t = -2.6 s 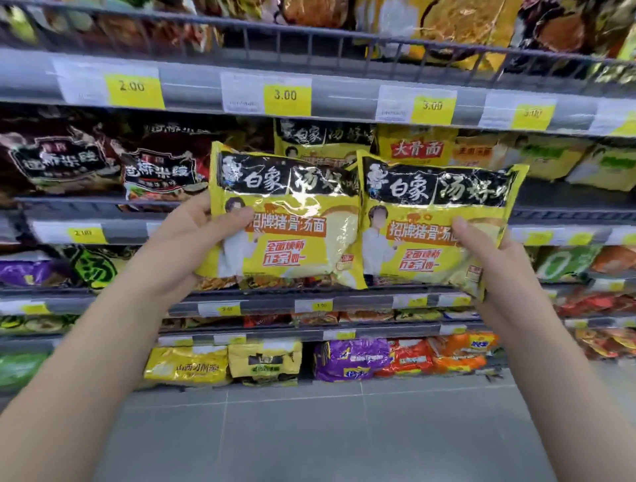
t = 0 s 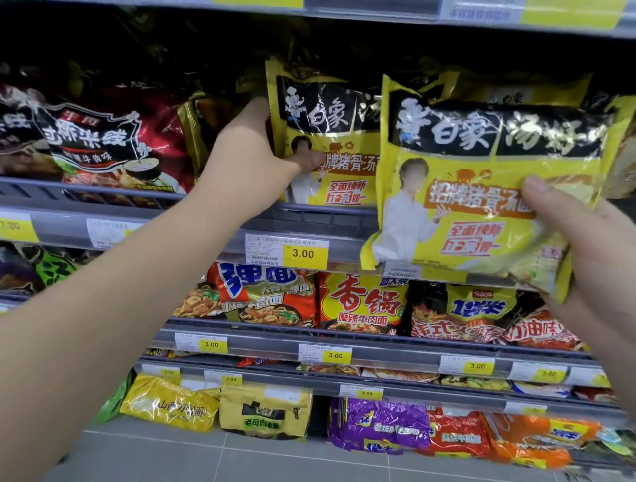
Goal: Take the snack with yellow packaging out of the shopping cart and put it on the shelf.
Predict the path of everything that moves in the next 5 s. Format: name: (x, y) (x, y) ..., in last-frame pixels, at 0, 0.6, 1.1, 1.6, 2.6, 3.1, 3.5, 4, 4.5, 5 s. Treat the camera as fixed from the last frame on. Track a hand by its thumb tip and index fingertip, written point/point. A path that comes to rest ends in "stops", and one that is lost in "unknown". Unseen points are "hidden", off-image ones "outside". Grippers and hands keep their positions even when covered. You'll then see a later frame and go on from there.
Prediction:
yellow pork-bone noodle packet: hidden (385, 119) (355, 129) (356, 141) (354, 150) (355, 101) (355, 101) hidden hidden hidden

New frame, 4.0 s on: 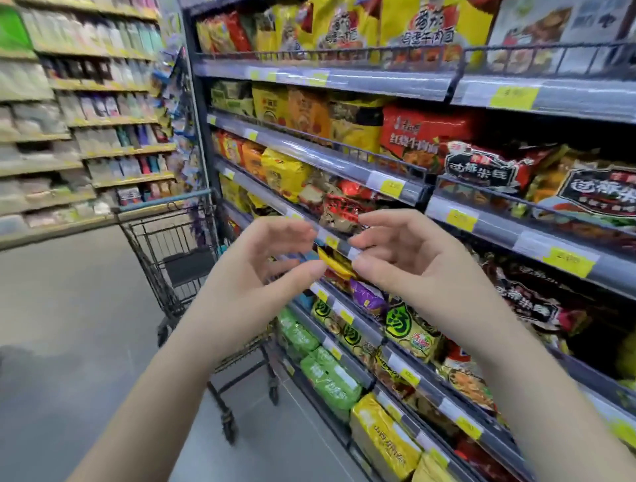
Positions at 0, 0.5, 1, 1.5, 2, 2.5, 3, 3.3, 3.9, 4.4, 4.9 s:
yellow chicken noodle packet with green label: hidden (246, 314) (246, 314) (246, 314) (246, 314) (246, 314) (244, 313) (246, 316) (232, 306) (201, 277) (191, 275)
yellow chicken noodle packet with green label: hidden hidden hidden hidden hidden hidden hidden hidden (224, 247) (224, 247) (225, 271)
left hand: (318, 267)/(310, 232) (173, 266)/(166, 247) (195, 229)/(189, 222) (190, 228)/(183, 227) (182, 227)/(181, 230) (212, 274)/(207, 277) (237, 307)/(228, 319) (240, 308)/(230, 322) (227, 300)/(223, 309) (193, 272)/(195, 279) (185, 264)/(185, 281)
right hand: (358, 265)/(360, 225) (223, 256)/(220, 233) (225, 218)/(220, 206) (209, 217)/(205, 214) (198, 223)/(196, 219) (221, 245)/(220, 243) (244, 258)/(244, 258) (247, 258)/(246, 257) (243, 262)/(244, 264) (239, 290)/(249, 293) (242, 311)/(257, 305)

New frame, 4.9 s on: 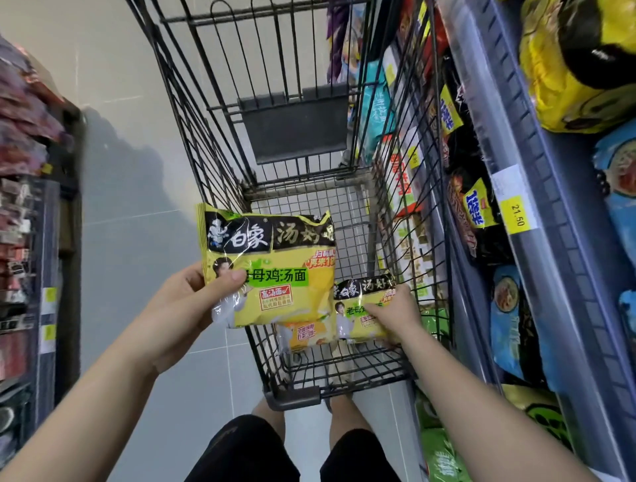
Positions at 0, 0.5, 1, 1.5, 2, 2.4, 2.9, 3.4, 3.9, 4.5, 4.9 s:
yellow chicken noodle packet with green label: (271, 268) (264, 264) (253, 243) outside hidden hidden hidden hidden hidden hidden hidden
left hand: (249, 279)/(255, 270) (236, 274)/(251, 268) (224, 258)/(237, 253) unknown
right hand: (364, 305)/(395, 290) (356, 314)/(398, 293) (370, 297)/(381, 287) (554, 30)/(564, 10) unknown

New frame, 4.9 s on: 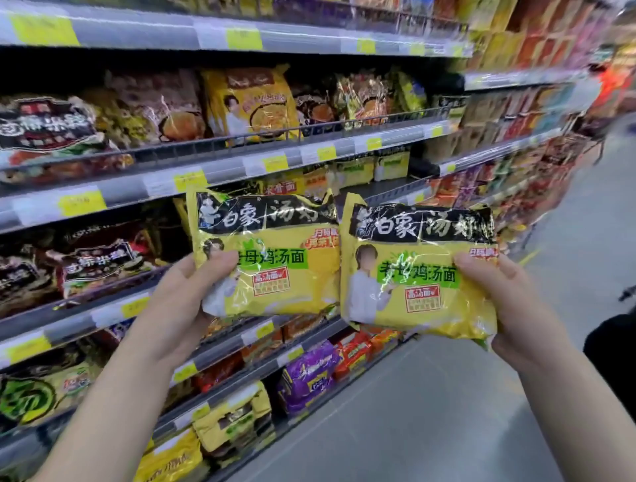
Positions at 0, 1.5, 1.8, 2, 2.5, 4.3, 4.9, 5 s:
yellow chicken noodle packet with green label: (268, 254) (388, 185) hidden hidden hidden hidden (374, 163) (374, 163)
yellow chicken noodle packet with green label: (420, 268) (445, 165) hidden hidden hidden hidden (404, 158) (403, 158)
left hand: (230, 254)/(227, 254) (405, 176)/(376, 191) unknown
right hand: (459, 265)/(441, 251) (450, 162)/(442, 164) unknown

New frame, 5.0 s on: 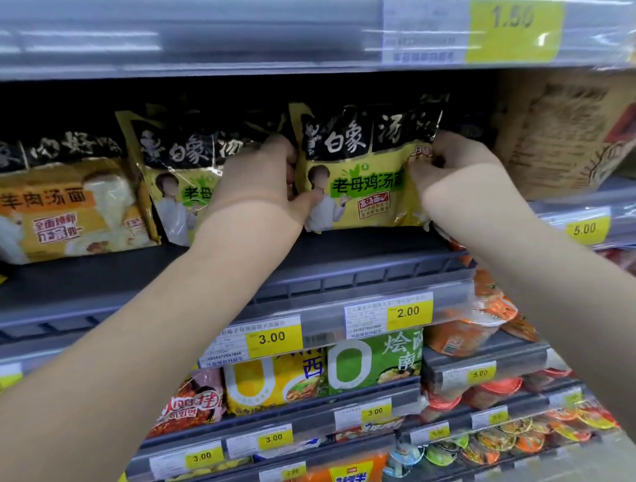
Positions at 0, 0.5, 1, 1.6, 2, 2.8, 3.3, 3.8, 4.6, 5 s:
left hand: (319, 190)/(294, 167) (316, 187)/(303, 176) (285, 208)/(277, 184) unknown
right hand: (411, 154)/(404, 159) (406, 180)/(411, 169) (380, 207)/(377, 166) unknown

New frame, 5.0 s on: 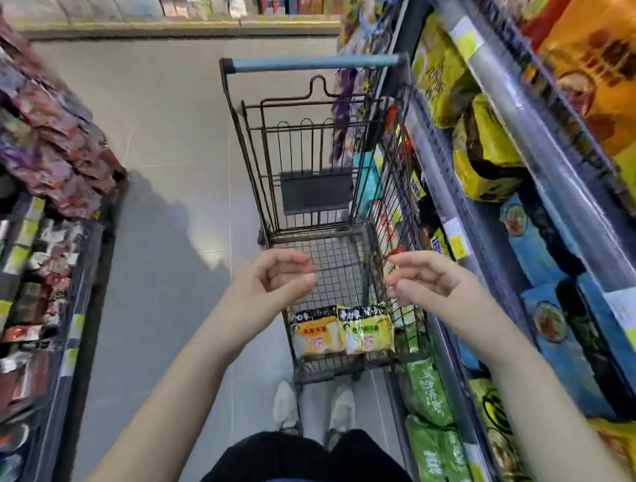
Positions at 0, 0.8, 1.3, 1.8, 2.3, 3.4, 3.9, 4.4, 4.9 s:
orange-yellow lamb noodle packet: (316, 331) (318, 331) (313, 336) (315, 337) (317, 337) (320, 334) (317, 303) (301, 284) (279, 283)
left hand: (312, 278)/(308, 261) (330, 325)/(304, 312) (327, 342)/(299, 324) (325, 345)/(297, 322) (330, 341)/(297, 320) (327, 331)/(314, 326) (324, 300)/(312, 291) (308, 274)/(298, 267) (277, 278)/(278, 264)
right hand: (402, 288)/(393, 264) (392, 297)/(387, 286) (397, 303)/(394, 293) (391, 304)/(394, 291) (388, 301)/(394, 288) (394, 312)/(400, 299) (390, 316)/(397, 305) (369, 316)/(392, 309) (359, 327)/(384, 320)

